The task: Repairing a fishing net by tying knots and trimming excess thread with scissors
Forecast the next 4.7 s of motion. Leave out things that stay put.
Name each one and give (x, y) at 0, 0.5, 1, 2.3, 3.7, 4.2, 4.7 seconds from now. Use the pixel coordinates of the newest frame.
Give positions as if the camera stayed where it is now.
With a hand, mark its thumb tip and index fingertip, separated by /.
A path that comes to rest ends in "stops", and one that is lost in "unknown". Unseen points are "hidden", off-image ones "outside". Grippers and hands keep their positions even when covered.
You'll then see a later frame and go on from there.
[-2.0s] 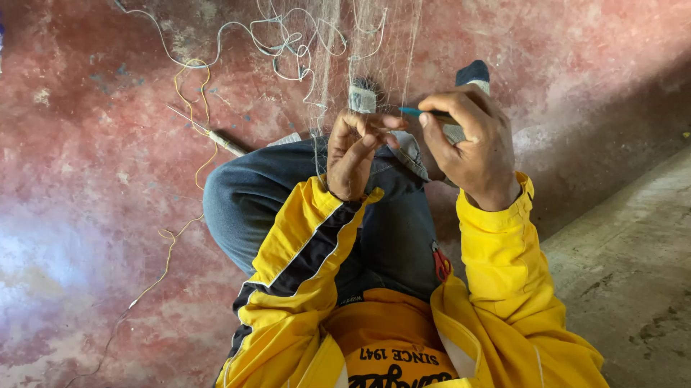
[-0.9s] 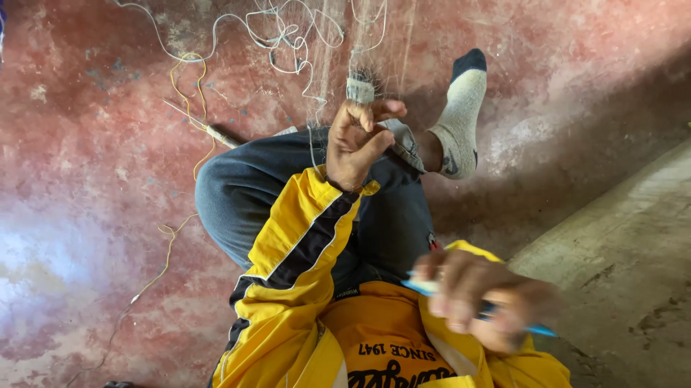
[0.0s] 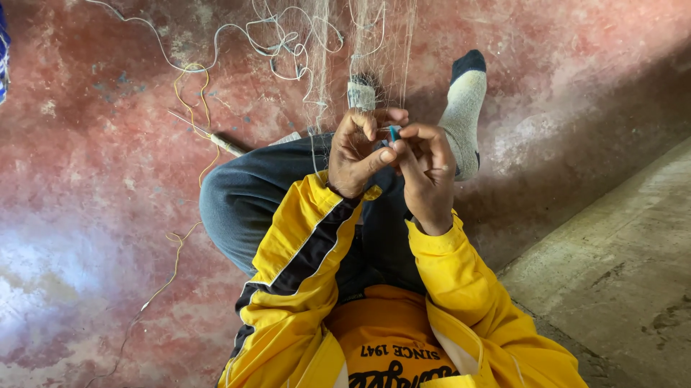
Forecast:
blue netting needle: (393, 134) (405, 142) (440, 91) (510, 279) (452, 204) (451, 215) (414, 228)
left hand: (392, 149)/(370, 137) (407, 156)/(376, 142) (402, 153)/(371, 139) (386, 141)/(366, 142) (386, 139)/(367, 138) (386, 137)/(370, 140) (375, 118)/(349, 141)
right hand: (398, 142)/(403, 133) (415, 143)/(411, 123) (454, 87)/(441, 76) (500, 286)/(496, 290) (439, 211)/(431, 180) (435, 225)/(432, 216) (391, 231)/(397, 228)

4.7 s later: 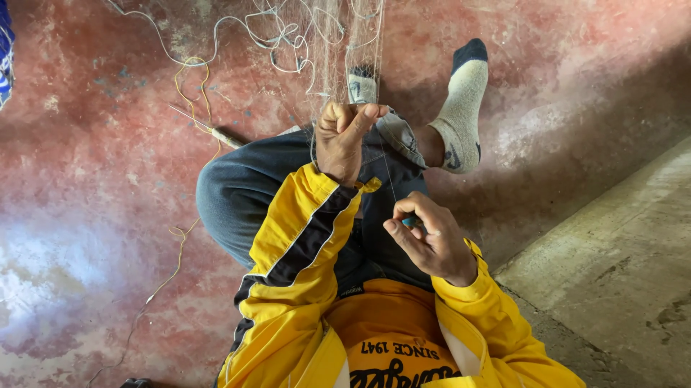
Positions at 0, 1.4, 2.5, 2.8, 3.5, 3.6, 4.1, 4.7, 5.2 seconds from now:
blue netting needle: (411, 221) (416, 209) (387, 108) (380, 119) (388, 125) (389, 125) (394, 118) (392, 123) (374, 119)
clear fishing net with white cord: (348, 70) (332, 66) (339, 68) (338, 67) (334, 69) (335, 66) (336, 71) (338, 69) (340, 67)
left hand: (373, 109)/(346, 133) (330, 123)/(328, 118) (369, 159)/(347, 132) (332, 134)/(351, 133) (342, 139)/(357, 126) (352, 146)/(357, 128) (367, 149)/(357, 130) (334, 143)/(361, 134) (351, 122)/(367, 128)
right hand: (389, 224)/(395, 221) (391, 208)/(385, 196) (379, 107)/(378, 103) (378, 121)/(379, 113) (401, 150)/(386, 143) (404, 125)/(387, 110) (390, 114)/(400, 111) (387, 123)/(397, 121) (385, 142)/(382, 137)

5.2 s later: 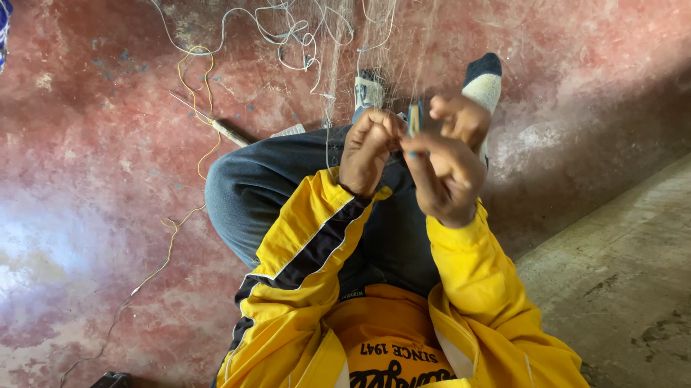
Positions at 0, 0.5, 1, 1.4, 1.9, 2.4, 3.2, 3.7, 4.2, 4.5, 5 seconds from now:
blue netting needle: (415, 126) (446, 155) (507, 131) (489, 146) (519, 120) (494, 207) (434, 361) (427, 347) stops
red-handled scissors: (444, 258) (444, 258) (444, 258) (444, 258) (444, 258) (444, 258) (444, 258) (443, 260) (441, 257) (444, 267) (463, 254)
clear fishing net with white cord: (369, 70) (368, 68) (369, 69) (372, 68) (379, 68) (366, 62) (385, 77) (367, 77) (333, 71) (353, 76) (364, 83)
left hand: (375, 126)/(389, 133) (406, 130)/(381, 131) (404, 126)/(376, 133) (400, 122)/(373, 132) (407, 124)/(382, 138) (366, 115)/(351, 120) (383, 142)/(379, 134) (381, 142)/(371, 133) (321, 143)/(309, 133) (350, 152)/(339, 143) (381, 153)/(371, 146)
right hand: (422, 151)/(417, 145) (424, 154)/(421, 144) (497, 139)/(483, 147) (477, 156)/(468, 165) (529, 120)/(513, 125) (512, 202)/(489, 198) (486, 369)/(477, 373) (442, 241)/(444, 214) (445, 266)/(443, 231) (443, 282)/(447, 246) (453, 273)/(450, 253)

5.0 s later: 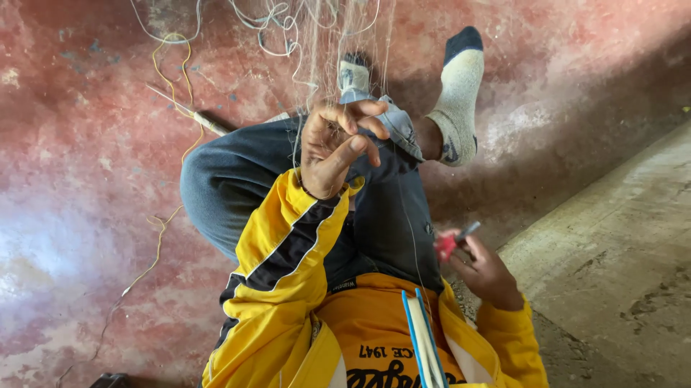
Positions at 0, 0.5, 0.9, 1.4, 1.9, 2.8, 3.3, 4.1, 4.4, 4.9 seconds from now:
red-handled scissors: (453, 240) (415, 154) (403, 132) (405, 130) (408, 132) (423, 228) (427, 217) (437, 225) (543, 255) (581, 274)
clear fishing net with white cord: (340, 65) (362, 53) (358, 54) (358, 57) (361, 53) (316, 67) (243, 129) (313, 204) (346, 199) (378, 205)
left hand: (362, 139)/(351, 133) (386, 144)/(376, 135) (384, 141)/(378, 132) (384, 142)/(377, 132) (377, 142)/(377, 133) (187, 160)/(236, 119) (180, 290)/(81, 239) (340, 314)/(274, 250) (361, 239)/(323, 207) (355, 293)/(352, 235)
right hand: (443, 259)/(440, 239) (405, 162)/(419, 125) (398, 138)/(412, 106) (406, 142)/(411, 104) (406, 146)/(409, 110) (422, 253)/(424, 218) (429, 241)/(425, 213) (456, 238)/(437, 211) (549, 287)/(542, 259) (576, 300)/(580, 279)

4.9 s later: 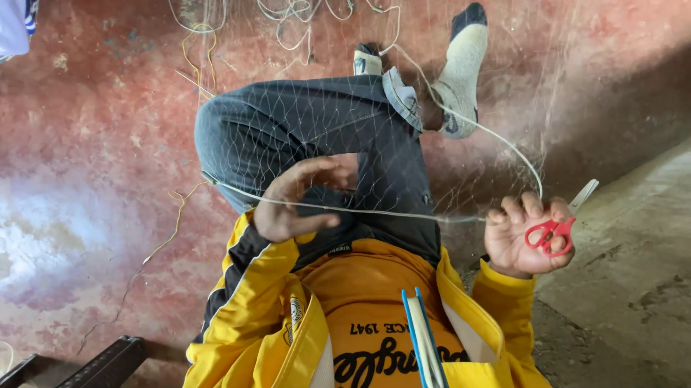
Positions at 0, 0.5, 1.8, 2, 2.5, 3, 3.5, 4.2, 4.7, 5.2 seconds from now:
red-handled scissors: (561, 223) (542, 210) (470, 233) (470, 228) (436, 162) (441, 90) (534, 192) (491, 172) (530, 198) (491, 176)
clear fishing net with white cord: (362, 145) (344, 135) (352, 128) (354, 132) (312, 117) (251, 118) (330, 130) (346, 113) (367, 123) (335, 116)
left hand: (337, 225)/(334, 167) (192, 198)/(189, 168) (313, 102)/(362, 91) (275, 122)/(370, 112) (186, 163)/(241, 139) (74, 216)/(62, 197) (46, 189)/(107, 151) (201, 179)/(206, 182) (404, 107)/(415, 104) (321, 76)/(370, 59)
right hand: (554, 245)/(557, 223) (535, 227)/(535, 198) (460, 263)/(444, 225) (463, 256)/(446, 217) (432, 175)/(430, 125) (436, 102)/(421, 64) (527, 225)/(522, 191) (491, 186)/(484, 152) (532, 222)/(525, 186) (492, 185)/(483, 161)

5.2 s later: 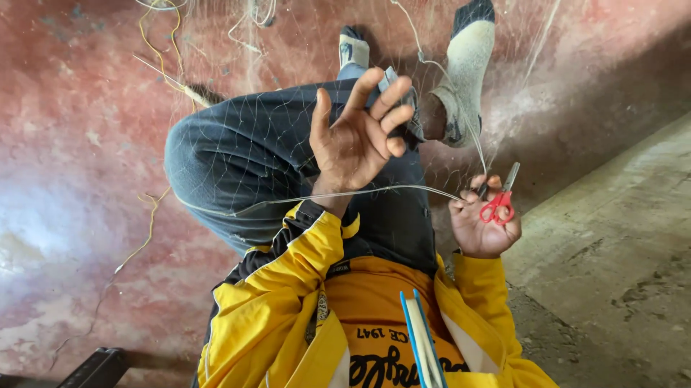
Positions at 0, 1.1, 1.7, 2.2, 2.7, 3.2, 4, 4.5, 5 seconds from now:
red-handled scissors: (503, 197) (504, 199) (496, 196) (489, 183) (490, 186) (491, 181) (444, 170) (436, 166) (407, 184)
clear fishing net with white cord: (335, 135) (334, 124) (331, 126) (328, 126) (331, 129) (324, 132) (301, 126) (305, 126) (306, 123)
left hand: (320, 94)/(380, 76) (308, 100)/(320, 109) (305, 102)/(321, 109) (342, 112)/(357, 90) (320, 108)/(330, 113) (340, 124)/(347, 123) (358, 132)/(364, 129) (363, 132)/(369, 131) (368, 130)/(374, 131)
right hand: (504, 207)/(495, 181) (501, 209)/(497, 175) (493, 205)/(488, 174) (484, 193)/(479, 162) (487, 195)/(481, 164) (480, 190)/(478, 159) (430, 191)/(442, 162) (413, 183)/(426, 147) (397, 216)/(392, 174)

